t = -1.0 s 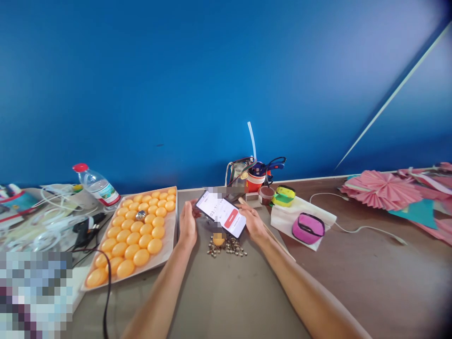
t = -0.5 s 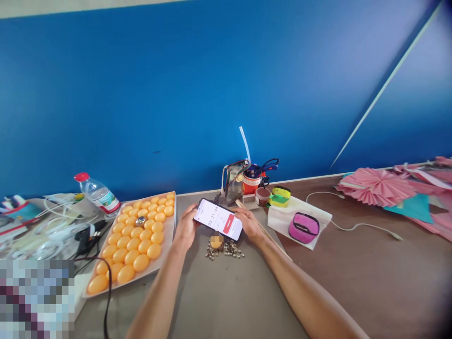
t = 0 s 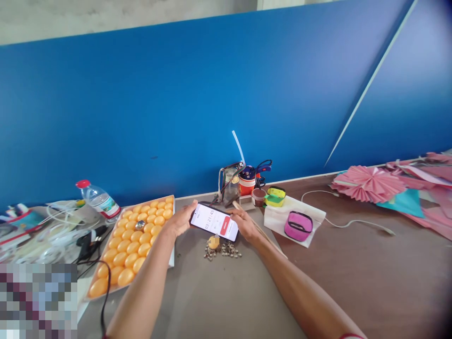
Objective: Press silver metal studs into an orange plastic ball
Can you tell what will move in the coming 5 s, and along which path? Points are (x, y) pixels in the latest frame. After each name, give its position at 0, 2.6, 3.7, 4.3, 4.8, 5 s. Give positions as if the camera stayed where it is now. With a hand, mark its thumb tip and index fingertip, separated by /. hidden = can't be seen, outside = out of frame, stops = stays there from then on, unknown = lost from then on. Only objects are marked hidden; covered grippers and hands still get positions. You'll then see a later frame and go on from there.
black smartphone: (214, 221) (198, 194) stops
orange ball with silver studs: (213, 243) (213, 243) (199, 230) stops
left hand: (200, 201)/(206, 210) (176, 188)/(177, 187) (197, 230)/(197, 220) (200, 231)/(200, 222) (202, 233)/(201, 223) (202, 234)/(201, 224)
right hand: (231, 217)/(225, 217) (227, 214)/(223, 210) (223, 223)/(219, 218) (225, 233)/(220, 236) (226, 226)/(224, 227) (222, 226)/(223, 225)

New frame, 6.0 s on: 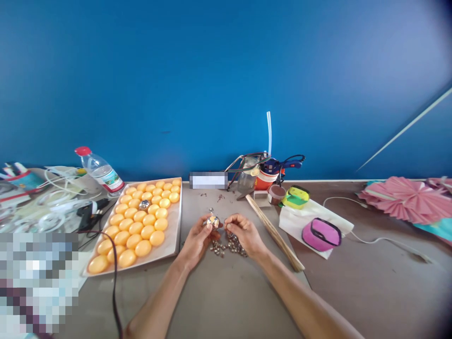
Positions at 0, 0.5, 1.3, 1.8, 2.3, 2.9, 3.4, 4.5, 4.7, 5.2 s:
right hand: (226, 225)/(227, 224) (224, 228)/(223, 230) (224, 229)/(222, 233) (225, 230)/(223, 233) (224, 228)/(225, 230) (224, 225)/(227, 228) (234, 227)/(229, 227) (233, 226)/(228, 226) (232, 222)/(232, 223) (228, 225)/(229, 222)

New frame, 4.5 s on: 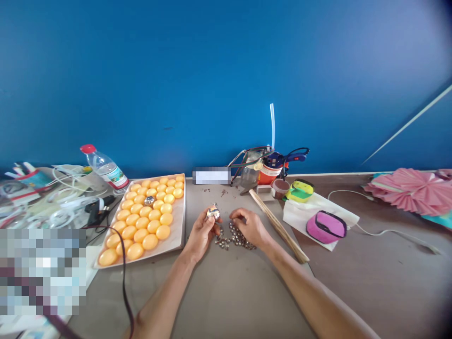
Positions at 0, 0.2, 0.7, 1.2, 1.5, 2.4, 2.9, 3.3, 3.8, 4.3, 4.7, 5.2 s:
orange ball with silver studs: (213, 215) (214, 215) (217, 218) (220, 219) (221, 219) (215, 215) (215, 215) (211, 212) (213, 216) (216, 216) (219, 220) (221, 221)
left hand: (214, 217)/(216, 209) (214, 218)/(217, 209) (218, 222)/(220, 210) (222, 225)/(222, 212) (222, 226)/(223, 212) (214, 220)/(219, 210) (215, 219)/(218, 209) (206, 213)/(216, 214) (209, 215)/(218, 215) (215, 219)/(219, 212) (221, 225)/(222, 213) (225, 227)/(224, 214)
right hand: (236, 220)/(232, 220) (236, 216)/(235, 217) (232, 219)/(232, 216) (228, 221)/(230, 223) (229, 221)/(231, 223) (235, 220)/(231, 218) (230, 227)/(227, 231) (237, 222)/(231, 220) (233, 224)/(231, 227) (235, 214)/(238, 215) (232, 219)/(233, 219) (229, 223)/(230, 224)

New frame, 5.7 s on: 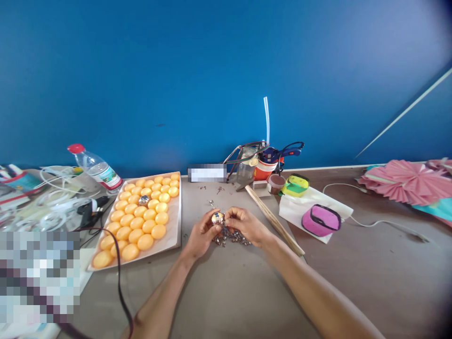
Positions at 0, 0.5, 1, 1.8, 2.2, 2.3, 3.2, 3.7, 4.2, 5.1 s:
orange ball with silver studs: (218, 218) (218, 218) (216, 218) (206, 211) (206, 212) (205, 212) (215, 215) (216, 217) stops
left hand: (221, 226)/(220, 212) (220, 226)/(219, 212) (218, 224)/(218, 210) (205, 212)/(211, 210) (205, 212)/(210, 211) (205, 212)/(210, 210) (214, 220)/(215, 206) (217, 221)/(217, 210) (219, 222)/(217, 211) (220, 223)/(218, 214)
right hand: (224, 221)/(227, 222) (224, 221)/(227, 222) (230, 213)/(231, 217) (223, 236)/(220, 226) (224, 230)/(223, 234) (225, 229)/(223, 234) (230, 215)/(229, 213) (224, 221)/(224, 222) stops

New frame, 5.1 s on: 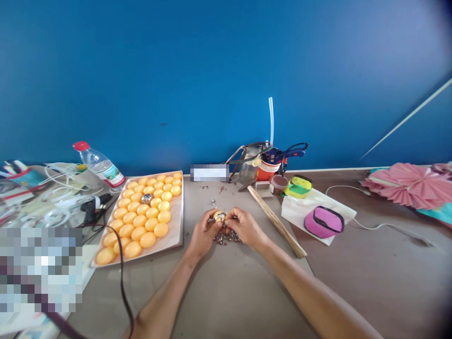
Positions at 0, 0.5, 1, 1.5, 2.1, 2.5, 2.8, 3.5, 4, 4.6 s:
orange ball with silver studs: (220, 218) (214, 212) (214, 213) (211, 213) (214, 214) (215, 215) (215, 216) (218, 218) stops
left hand: (222, 222)/(220, 213) (214, 216)/(216, 207) (216, 216)/(217, 209) (211, 213)/(216, 210) (214, 215)/(218, 212) (215, 217)/(218, 211) (215, 216)/(218, 211) (224, 221)/(222, 212) (222, 224)/(221, 213) (225, 225)/(222, 212)
right hand: (227, 222)/(228, 222) (234, 216)/(230, 216) (231, 222)/(228, 226) (235, 225)/(229, 230) (233, 214)/(233, 215) (231, 220)/(230, 224) (232, 216)/(226, 215) (227, 219)/(227, 220) stops

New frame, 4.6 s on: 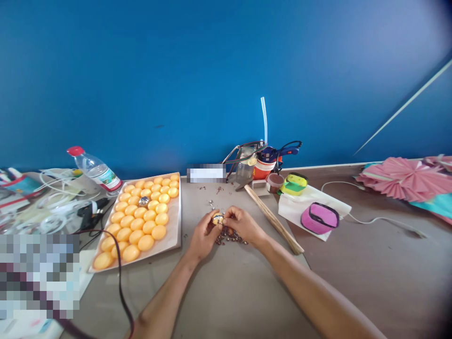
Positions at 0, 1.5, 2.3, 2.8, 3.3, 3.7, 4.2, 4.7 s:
orange ball with silver studs: (218, 218) hidden (215, 217) (216, 217) (215, 217) (214, 216) (209, 212) (208, 212)
right hand: (222, 221)/(227, 221) (231, 209)/(232, 212) (225, 215)/(225, 216) (223, 218)/(223, 219) (224, 220)/(225, 219) (221, 216)/(224, 217) (228, 226)/(223, 225) (231, 214)/(225, 214)

